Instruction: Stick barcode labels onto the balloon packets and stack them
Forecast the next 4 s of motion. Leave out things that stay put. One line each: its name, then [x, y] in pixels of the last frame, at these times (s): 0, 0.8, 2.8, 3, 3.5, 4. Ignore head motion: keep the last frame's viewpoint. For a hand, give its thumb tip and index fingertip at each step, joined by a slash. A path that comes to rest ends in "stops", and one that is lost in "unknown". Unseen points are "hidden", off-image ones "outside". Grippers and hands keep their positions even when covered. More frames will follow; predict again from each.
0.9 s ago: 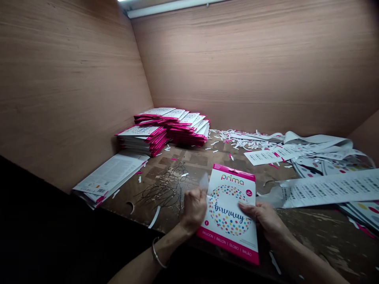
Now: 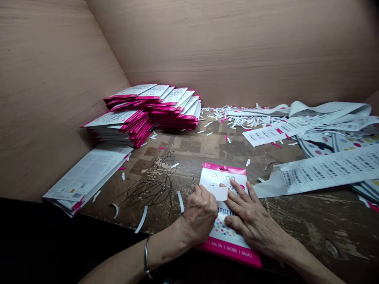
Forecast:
bundle of pink and white balloon packets: [227, 213] [226, 212] [228, 200] stops
white paper band: [218, 193] [220, 199] [232, 196] stops
left hand: [206, 204]/[208, 207] [224, 246]/[217, 200] unknown
right hand: [226, 219]/[218, 200] [230, 219]/[221, 196] outside outside outside unknown

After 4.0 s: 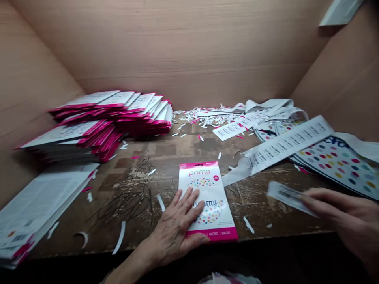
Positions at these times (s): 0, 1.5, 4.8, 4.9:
bundle of pink and white balloon packets: [205, 200] [181, 227] [13, 214] [13, 214]
white barcode label: hidden [187, 205] [30, 201] [30, 201]
left hand: [203, 239]/[205, 204] [173, 271]/[177, 243] [169, 175]/[163, 163] [168, 176]/[160, 166]

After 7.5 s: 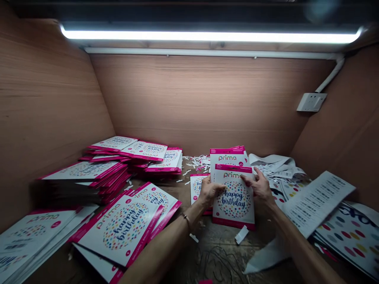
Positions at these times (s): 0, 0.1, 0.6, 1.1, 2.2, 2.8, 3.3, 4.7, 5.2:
bundle of pink and white balloon packets: [233, 192] [234, 191] [228, 232] [224, 232] outside [199, 262] [195, 271] hidden [193, 243]
single pink and white balloon packet: [197, 191] [197, 191] [197, 191] [197, 191] [208, 198] hidden hidden hidden hidden
white paper band: hidden hidden hidden hidden hidden hidden hidden [227, 187] [194, 227]
left hand: [228, 186]/[225, 179] [221, 199]/[218, 188] unknown
right hand: [243, 176]/[249, 168] [247, 193]/[250, 179] [225, 253]/[222, 239] [224, 251]/[218, 231] [203, 179]/[202, 184] unknown

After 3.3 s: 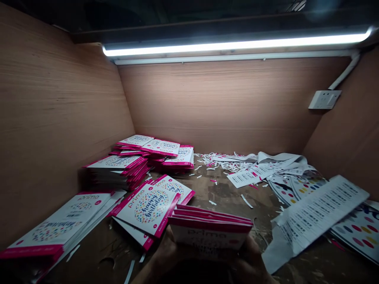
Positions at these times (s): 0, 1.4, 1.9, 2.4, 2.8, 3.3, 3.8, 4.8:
bundle of pink and white balloon packets: [210, 237] hidden [207, 220] [199, 210] [201, 222] [204, 211] [196, 225] [212, 247]
white paper band: hidden [236, 181] [207, 209] [203, 208] [223, 263] [226, 255] [220, 222] [215, 224]
right hand: [223, 252]/[223, 232] [218, 158]/[220, 160] [211, 206]/[213, 207] [215, 214]/[214, 207] [227, 267]/[230, 262] [232, 259]/[233, 263] [241, 214]/[239, 218] [232, 214]/[228, 224]

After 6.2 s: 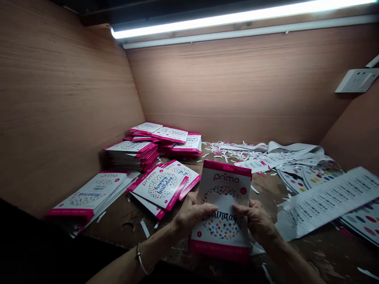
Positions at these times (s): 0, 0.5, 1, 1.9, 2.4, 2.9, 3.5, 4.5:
bundle of pink and white balloon packets: [223, 211] [242, 206] [230, 219] [222, 221] [223, 221] [222, 224] stops
white paper band: [223, 203] [243, 191] [228, 205] [223, 216] [216, 209] [221, 214] stops
left hand: [219, 203]/[222, 194] [210, 202]/[227, 206] [208, 195]/[207, 203] [209, 210]/[210, 212] [216, 225]/[214, 207] [216, 228]/[216, 209] [214, 230]/[219, 209] [214, 233]/[221, 208]
right hand: [232, 204]/[227, 202] [254, 195]/[248, 196] [237, 209]/[234, 211] [223, 224]/[216, 205] [224, 225]/[217, 206] [230, 224]/[224, 209] [234, 233]/[223, 213] [231, 230]/[219, 211]

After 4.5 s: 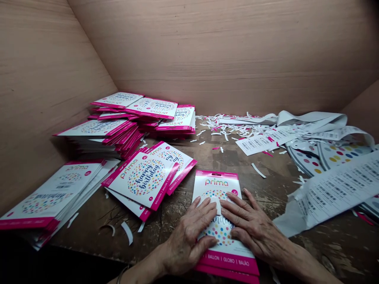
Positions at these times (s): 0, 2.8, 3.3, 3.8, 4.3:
left hand: [212, 239]/[221, 211] [208, 238]/[216, 214] [211, 246]/[214, 223] [211, 248]/[216, 221] [215, 258]/[220, 226]

